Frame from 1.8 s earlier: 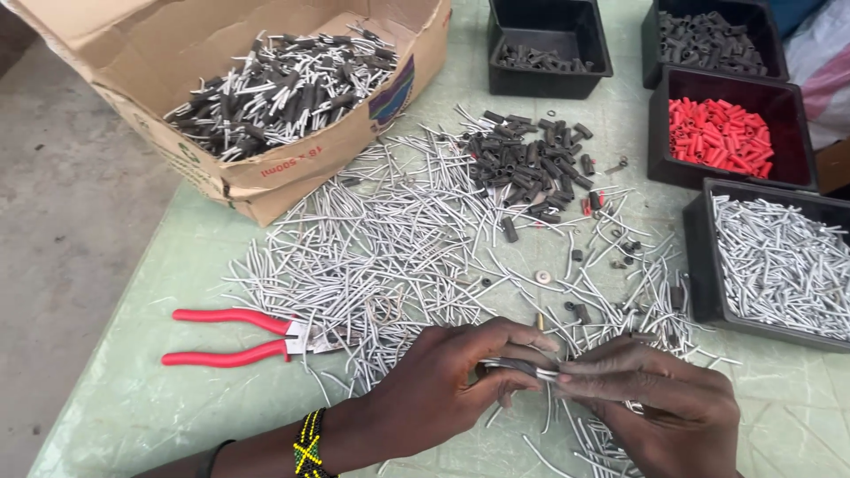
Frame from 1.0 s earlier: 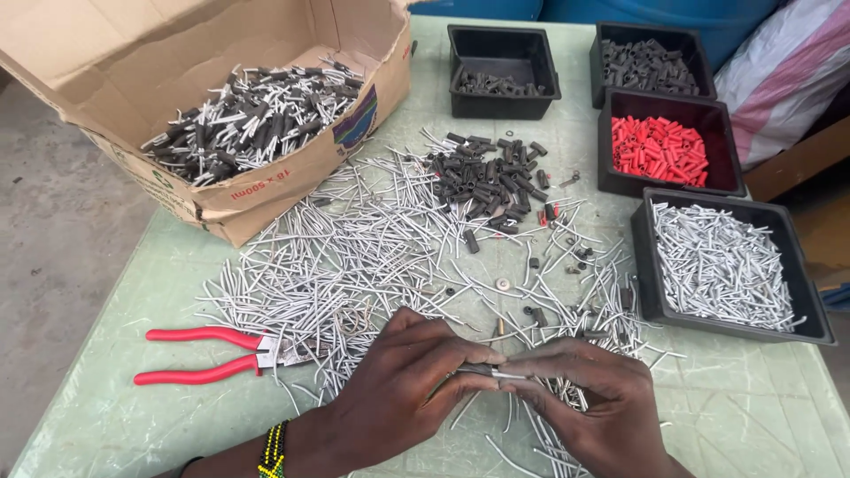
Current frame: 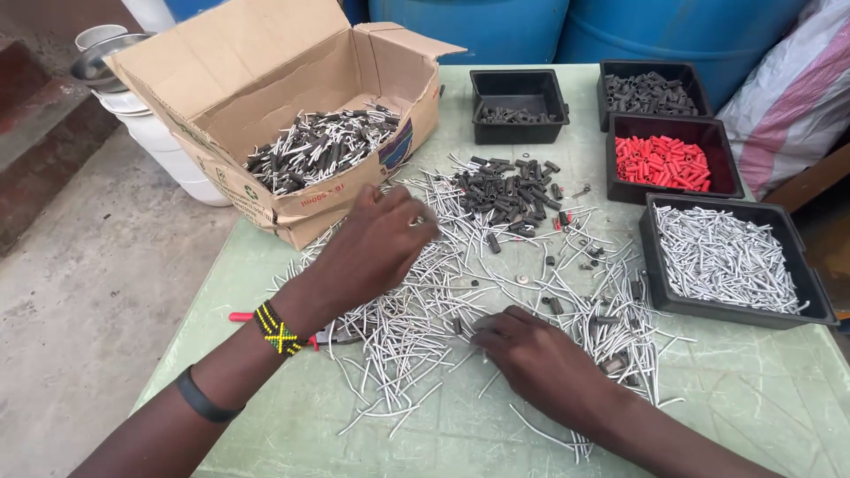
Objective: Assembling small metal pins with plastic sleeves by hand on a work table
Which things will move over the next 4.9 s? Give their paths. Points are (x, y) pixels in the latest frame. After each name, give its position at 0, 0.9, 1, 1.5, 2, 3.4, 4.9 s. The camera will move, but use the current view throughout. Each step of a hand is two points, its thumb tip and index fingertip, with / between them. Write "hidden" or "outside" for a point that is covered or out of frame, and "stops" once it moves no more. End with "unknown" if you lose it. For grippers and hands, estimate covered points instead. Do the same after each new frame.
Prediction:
black sleeve with metal pins: hidden hidden hidden (457, 274) (439, 286) (480, 305) (490, 316)
left hand: (425, 242)/(433, 235) (471, 246)/(492, 243) (478, 243)/(486, 247) (446, 283)/(454, 283) (435, 298)/(442, 287) (442, 322)/(482, 296) (476, 310)/(491, 306)
right hand: (484, 350)/(472, 342) (548, 312)/(534, 326) (540, 318)/(526, 313) (485, 337)/(484, 310) (470, 363)/(458, 339) (531, 309)/(524, 296) (524, 336)/(522, 267)

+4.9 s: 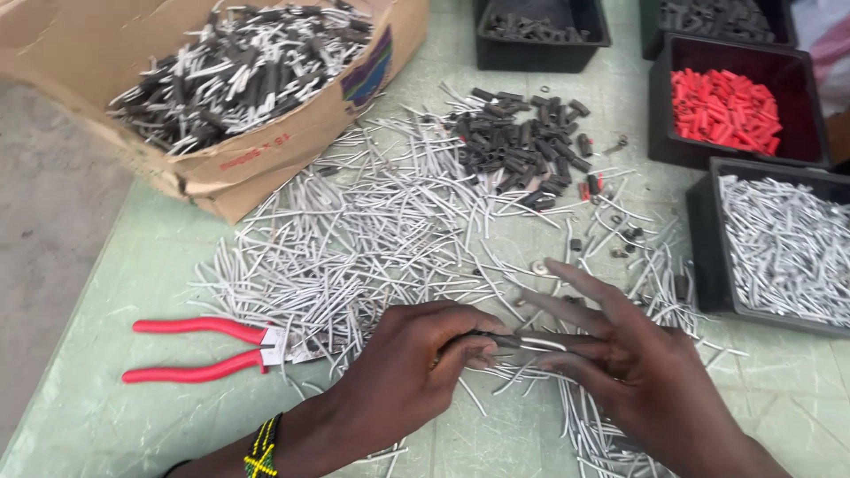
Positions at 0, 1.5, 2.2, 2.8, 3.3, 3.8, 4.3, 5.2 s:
black sleeve with metal pins: (502, 341) (483, 311) (489, 323) (496, 334) (488, 318) (477, 308) (489, 321) (501, 340)
left hand: (485, 339)/(505, 332) (469, 314)/(489, 305) (475, 326)/(497, 321) (480, 337)/(503, 332) (472, 320)/(495, 312) (463, 313)/(486, 303) (476, 326)/(499, 318) (488, 343)/(506, 332)
right hand: (545, 366)/(546, 269) (522, 372)/(518, 358) (579, 330)/(573, 324) (569, 341)/(563, 338) (535, 366)/(560, 343) (522, 380)/(525, 362) (562, 351)/(574, 336) (551, 371)/(563, 345)

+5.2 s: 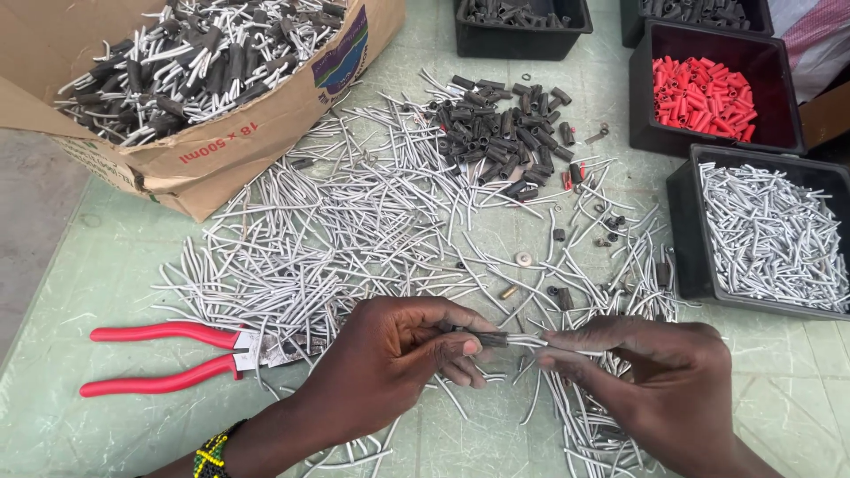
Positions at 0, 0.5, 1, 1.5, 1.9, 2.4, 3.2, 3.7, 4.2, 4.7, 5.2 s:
black sleeve with metal pins: (490, 340) (488, 336) (483, 321) (490, 333) (488, 336) (495, 348) hidden hidden hidden hidden hidden
left hand: (477, 343)/(495, 332) (477, 341)/(497, 333) (472, 329)/(490, 316) (478, 341)/(497, 327) (477, 342)/(495, 333) (481, 348)/(497, 335) outside (432, 325)/(465, 287) (390, 283)/(395, 258) (398, 279)/(401, 264) (409, 321)/(431, 303)
right hand: (542, 370)/(553, 343) (553, 366)/(561, 350) (597, 334)/(598, 319) (577, 347)/(574, 327) (565, 354)/(555, 345) (553, 361)/(540, 324) (603, 412)/(587, 389) (522, 411)/(507, 338) (445, 342)/(410, 307) (493, 344)/(488, 295) (516, 326)/(516, 306)

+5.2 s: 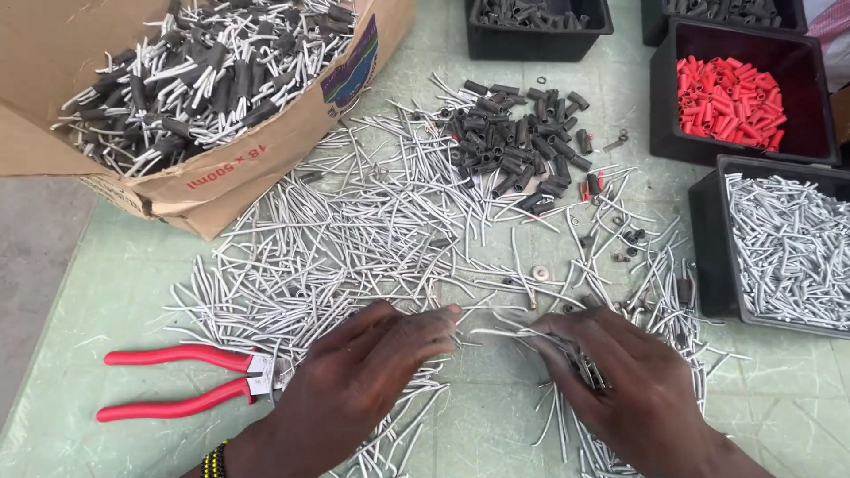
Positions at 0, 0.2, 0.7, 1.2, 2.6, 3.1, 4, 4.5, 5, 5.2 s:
black sleeve with metal pins: hidden hidden (453, 355) (468, 364) (479, 363) (486, 373) stops
left hand: (424, 348)/(447, 332) (443, 358)/(460, 348) (456, 369)/(465, 361) (469, 384)/(483, 363) (465, 367)/(488, 352) (471, 373)/(491, 362) (482, 381)/(486, 360) (475, 378)/(492, 361) (483, 386)/(491, 358) (480, 385)/(488, 357)
right hand: (533, 351)/(534, 332) (538, 359)/(542, 335) (548, 367)/(559, 346) (541, 373)/(553, 357) (557, 380)/(549, 367) (543, 386)/(555, 364) (525, 395)/(515, 375) (547, 385)/(519, 369) (552, 387)/(528, 371) (554, 387)/(524, 381)

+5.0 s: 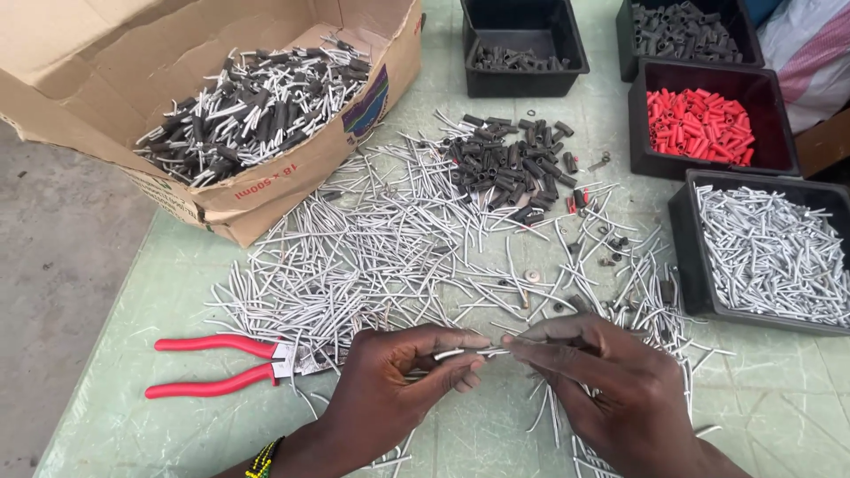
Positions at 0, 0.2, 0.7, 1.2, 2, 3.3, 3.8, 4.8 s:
black sleeve with metal pins: (478, 352) (476, 351) (475, 348) (474, 350) (479, 356) (464, 355) (478, 367) (467, 375)
left hand: (477, 365)/(484, 343) (475, 365)/(482, 342) (466, 353)/(482, 337) (469, 356)/(481, 336) (477, 364)/(486, 343) (474, 364)/(483, 344) (485, 381)/(491, 360) (487, 393)/(491, 369)
right hand: (536, 364)/(513, 347) (539, 364)/(509, 355) (536, 356)/(522, 340) (532, 367)/(539, 345) (514, 382)/(521, 351) (536, 374)/(529, 347) (506, 420)/(501, 346) (520, 387)/(516, 370)

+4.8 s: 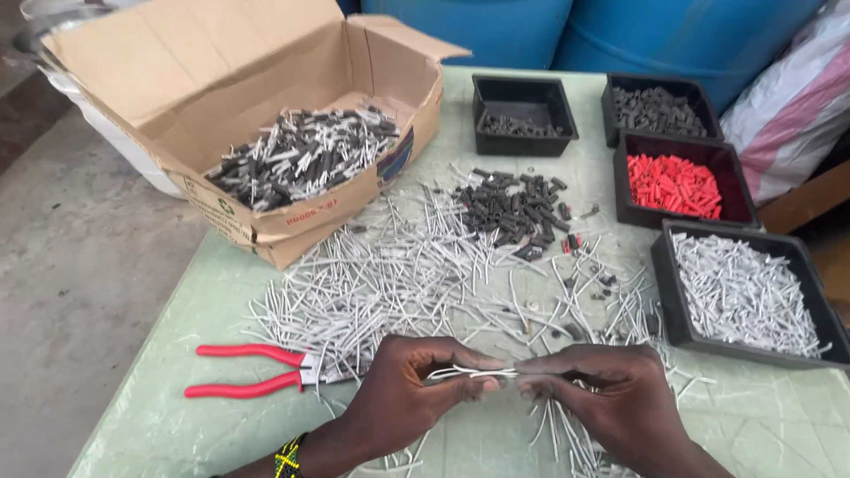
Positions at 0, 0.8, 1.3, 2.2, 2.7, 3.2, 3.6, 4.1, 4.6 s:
black sleeve with metal pins: (478, 374) (481, 383) (464, 387) (448, 370) (420, 284) hidden hidden hidden hidden
left hand: (496, 388)/(499, 368) (498, 395)/(501, 378) (491, 398)/(494, 388) (436, 392)/(464, 323) (396, 313)/(372, 244) (414, 314)/(408, 290) (398, 309)/(424, 297) (601, 371)/(605, 354) (587, 296)/(603, 276)
right hand: (524, 386)/(521, 372) (538, 403)/(514, 383) (509, 406)/(503, 376) (463, 381)/(461, 368) (442, 304)/(439, 294) (390, 147)/(392, 134) (546, 387)/(531, 361) (573, 372)/(566, 372) (608, 334)/(584, 347)

